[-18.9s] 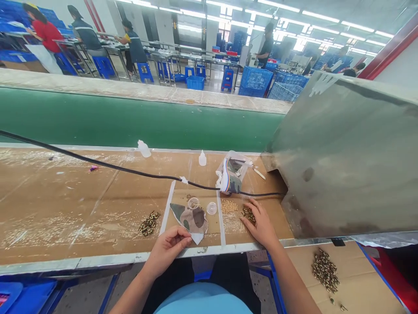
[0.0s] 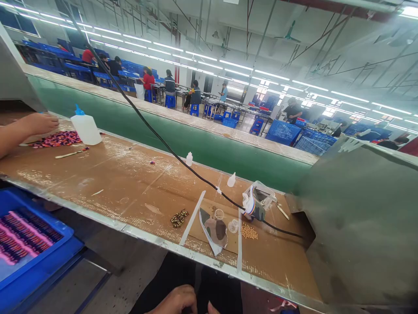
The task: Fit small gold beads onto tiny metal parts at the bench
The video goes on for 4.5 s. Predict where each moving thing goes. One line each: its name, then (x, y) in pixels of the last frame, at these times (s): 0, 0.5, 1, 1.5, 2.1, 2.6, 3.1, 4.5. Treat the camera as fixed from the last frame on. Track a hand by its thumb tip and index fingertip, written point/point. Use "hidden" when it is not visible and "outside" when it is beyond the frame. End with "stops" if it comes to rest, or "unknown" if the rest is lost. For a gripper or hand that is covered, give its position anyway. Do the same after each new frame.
small gold bead: hidden hidden hidden hidden hidden hidden (239, 242) (232, 252)
left hand: outside outside outside (210, 280)/(208, 287) (209, 277)/(207, 283) (213, 277)/(212, 282) (235, 240)/(232, 244) (238, 250)/(228, 258)

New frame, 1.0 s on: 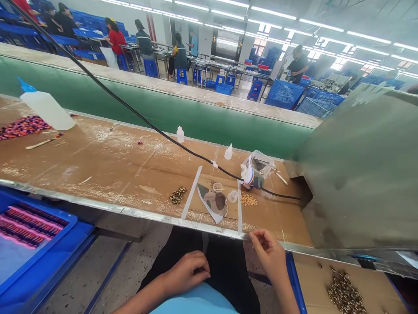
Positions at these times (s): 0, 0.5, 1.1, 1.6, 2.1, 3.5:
small gold bead: hidden hidden hidden hidden (238, 211) (232, 221)
left hand: (207, 275)/(207, 277) (212, 246)/(211, 251) (211, 243)/(210, 248) (215, 243)/(215, 247) (234, 211)/(232, 214) (237, 219)/(229, 225)
right hand: (249, 235)/(250, 238) (248, 205)/(247, 209) (246, 205)/(245, 208) (246, 205)/(244, 209) (239, 212)/(237, 214) (234, 224)/(229, 226)

